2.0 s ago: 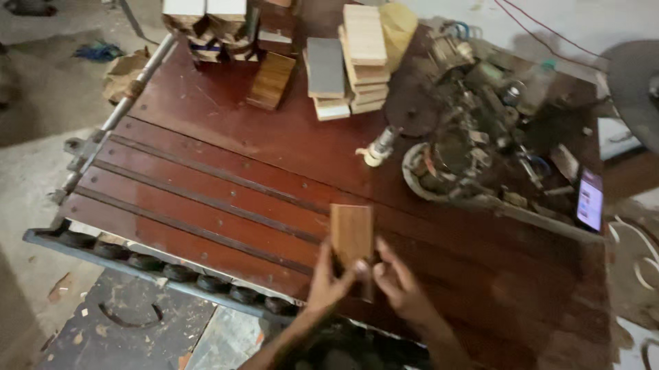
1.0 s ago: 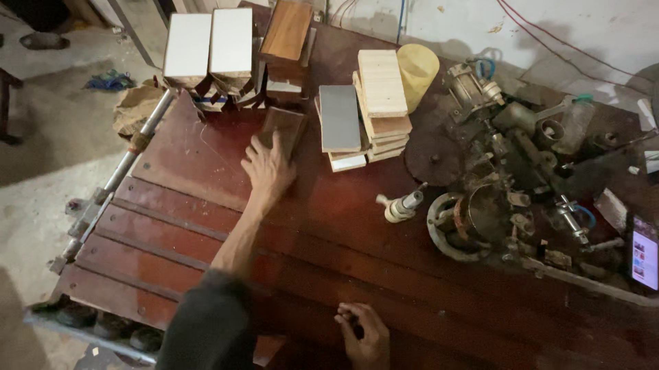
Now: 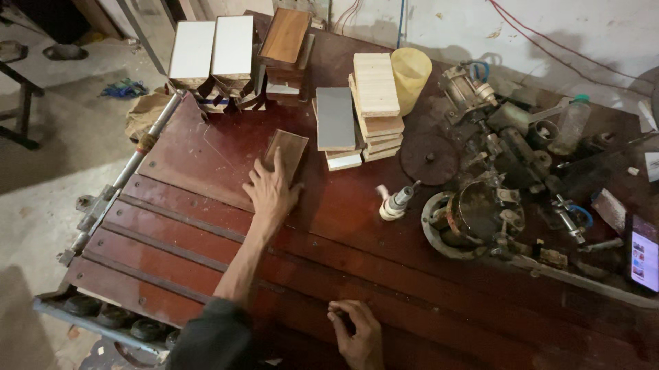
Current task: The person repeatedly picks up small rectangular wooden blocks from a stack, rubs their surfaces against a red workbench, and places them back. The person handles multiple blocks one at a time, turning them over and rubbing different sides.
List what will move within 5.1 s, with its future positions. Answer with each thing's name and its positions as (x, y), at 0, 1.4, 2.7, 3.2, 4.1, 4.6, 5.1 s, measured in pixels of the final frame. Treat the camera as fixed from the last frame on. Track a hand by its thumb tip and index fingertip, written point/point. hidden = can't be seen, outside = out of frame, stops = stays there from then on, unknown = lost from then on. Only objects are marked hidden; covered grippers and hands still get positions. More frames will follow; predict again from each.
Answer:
brown wood-grain block: (284, 156) (277, 144) stops
grey laminated block: (335, 118) (338, 286) (422, 294) (442, 311) (353, 235) (353, 217) (379, 242)
left hand: (302, 183)/(270, 145) (332, 277)/(326, 237) (384, 289)/(380, 273) (399, 302)/(393, 288) (324, 247)/(332, 226) (354, 237)/(314, 212) (375, 282)/(366, 218)
right hand: (332, 313)/(334, 305) (335, 317)/(330, 281) (400, 305)/(421, 281) (416, 313)/(432, 294) (349, 274)/(348, 265) (388, 365)/(362, 358) outside

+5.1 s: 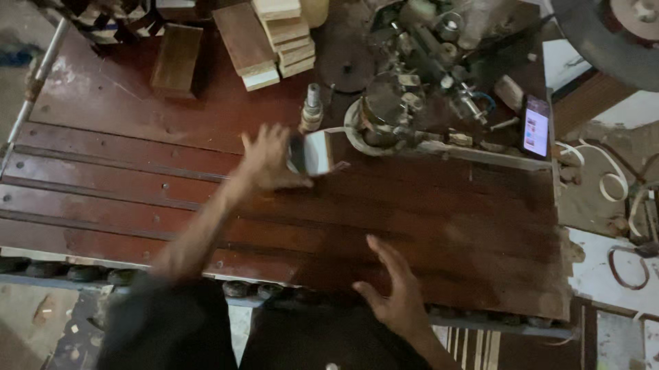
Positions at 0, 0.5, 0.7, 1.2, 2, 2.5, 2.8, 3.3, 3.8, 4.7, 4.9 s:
grey laminated block: (309, 154) (339, 226) (335, 225) (387, 242) (363, 243) (350, 244) (341, 236) (341, 234) (371, 242) (332, 235) (324, 230)
left hand: (309, 189)/(292, 131) (409, 260)/(421, 198) (368, 199)/(386, 174) (311, 193)/(338, 154) (498, 267)/(502, 181) (376, 219)/(364, 167) (446, 293)/(465, 241) (447, 267)/(446, 206) (493, 313)/(497, 252) (442, 297)/(460, 240) (418, 245)/(429, 185)
right hand: (356, 281)/(370, 241) (356, 249)/(360, 229) (367, 239)/(367, 225) (371, 244)/(371, 236) (352, 243)/(356, 231) (354, 252)/(363, 241) (349, 257)/(357, 243) (350, 262)/(361, 236) (357, 263)/(369, 240) (349, 256)/(358, 239) (347, 250)/(356, 233)

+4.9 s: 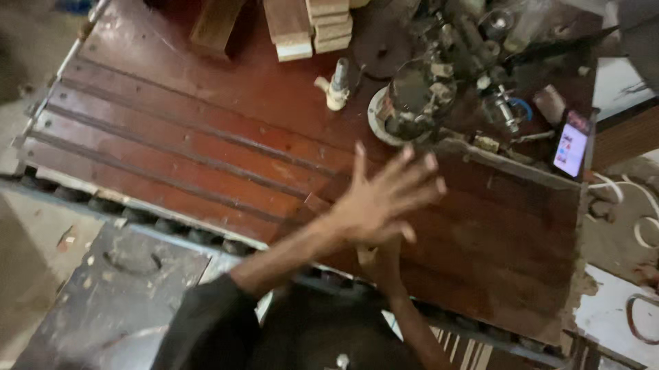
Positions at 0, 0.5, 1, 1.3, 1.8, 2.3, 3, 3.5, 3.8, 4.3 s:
grey laminated block: (332, 213) (345, 214) (350, 218) (354, 221) (359, 225) (356, 223) (351, 220) (355, 220) (354, 236) (352, 277)
left hand: (420, 239)/(443, 181) (458, 243)/(484, 188) (501, 296)/(569, 119) (486, 276)/(524, 203) (380, 190)/(376, 156) (425, 215)/(431, 176) (397, 210)/(382, 140) (424, 221)/(427, 154) (477, 266)/(498, 189) (334, 283)/(356, 243)
right hand: (350, 236)/(362, 222) (370, 246)/(382, 233) (373, 240)/(386, 227) (363, 240)/(376, 227) (362, 234)/(378, 227) (388, 234)/(395, 216) (351, 230)/(366, 216) (364, 226)/(366, 214) (361, 229)/(373, 210) (357, 287)/(352, 256)

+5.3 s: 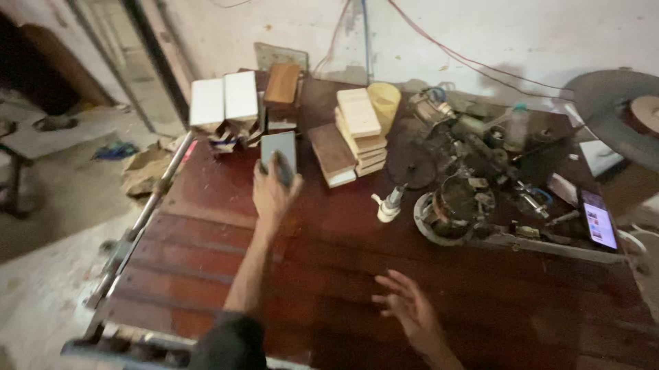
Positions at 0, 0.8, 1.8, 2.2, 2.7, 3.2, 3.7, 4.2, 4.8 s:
dark walnut-grain block: (332, 149) (330, 192) (436, 368) (412, 301) (415, 272) (435, 283) (431, 276) (360, 247) (378, 264)
left hand: (302, 174)/(272, 146) (353, 187)/(340, 175) (441, 338)/(434, 321) (394, 288)/(389, 269) (400, 288)/(391, 257) (405, 294)/(404, 275) (388, 268)/(387, 262) (340, 230)/(339, 225) (367, 271)/(353, 243)
right hand: (394, 293)/(392, 274) (416, 317)/(412, 293) (438, 331)/(404, 317) (440, 290)/(428, 285) (412, 293)/(408, 262) (425, 298)/(423, 271) (412, 290)/(416, 270) (349, 265)/(348, 250) (397, 290)/(379, 281)

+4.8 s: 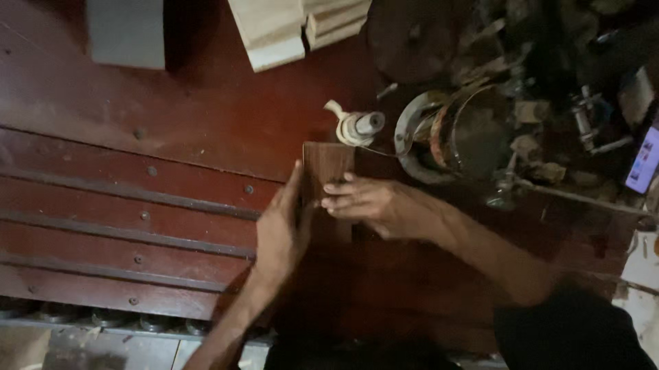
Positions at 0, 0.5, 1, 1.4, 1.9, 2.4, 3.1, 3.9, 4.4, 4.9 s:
dark walnut-grain block: (328, 190) (340, 189) (339, 189) (311, 147) (296, 124) (412, 263) (386, 252) (361, 237) outside outside
left hand: (312, 200)/(294, 159) (320, 196)/(300, 163) (326, 204)/(299, 177) (299, 160)/(261, 148) (296, 149)/(314, 93) (452, 323)/(386, 253) (451, 279)/(433, 200) (502, 321)/(504, 244) outside outside
right hand: (350, 225)/(327, 216) (362, 242)/(335, 211) (369, 223)/(342, 214) (355, 212)/(325, 198) (445, 309)/(441, 280) (393, 275)/(402, 243) (392, 265)/(408, 253) (389, 272)/(400, 254) outside/(455, 363) outside

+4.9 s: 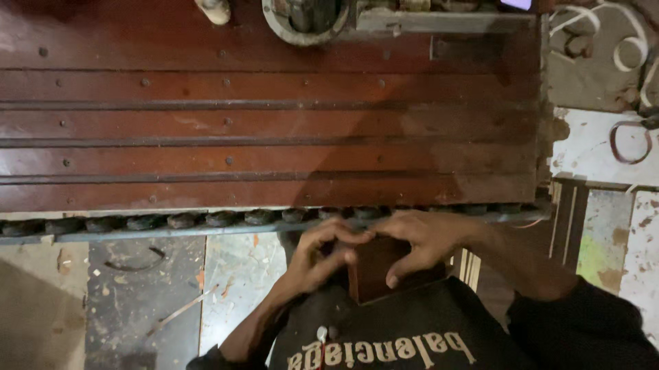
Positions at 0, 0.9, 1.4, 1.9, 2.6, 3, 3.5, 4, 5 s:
dark walnut-grain block: (396, 265) (366, 191) (396, 177) (390, 174) (395, 166) (364, 158) (362, 146) (357, 159) (399, 165)
left hand: (357, 261)/(364, 237) (355, 181)/(358, 164) (363, 185)/(359, 175) (369, 176)/(373, 159) (361, 175)/(378, 156) (340, 157)/(337, 130) (466, 167)/(469, 102) (309, 151)/(291, 100) (408, 141)/(409, 73)
right hand: (393, 284)/(364, 252) (342, 191)/(352, 124) (300, 174)/(302, 118) (389, 124)/(414, 73) (476, 137)/(496, 40) (391, 164)/(397, 147) (381, 187)/(383, 154) (364, 173)/(376, 154) (382, 170)/(391, 154)

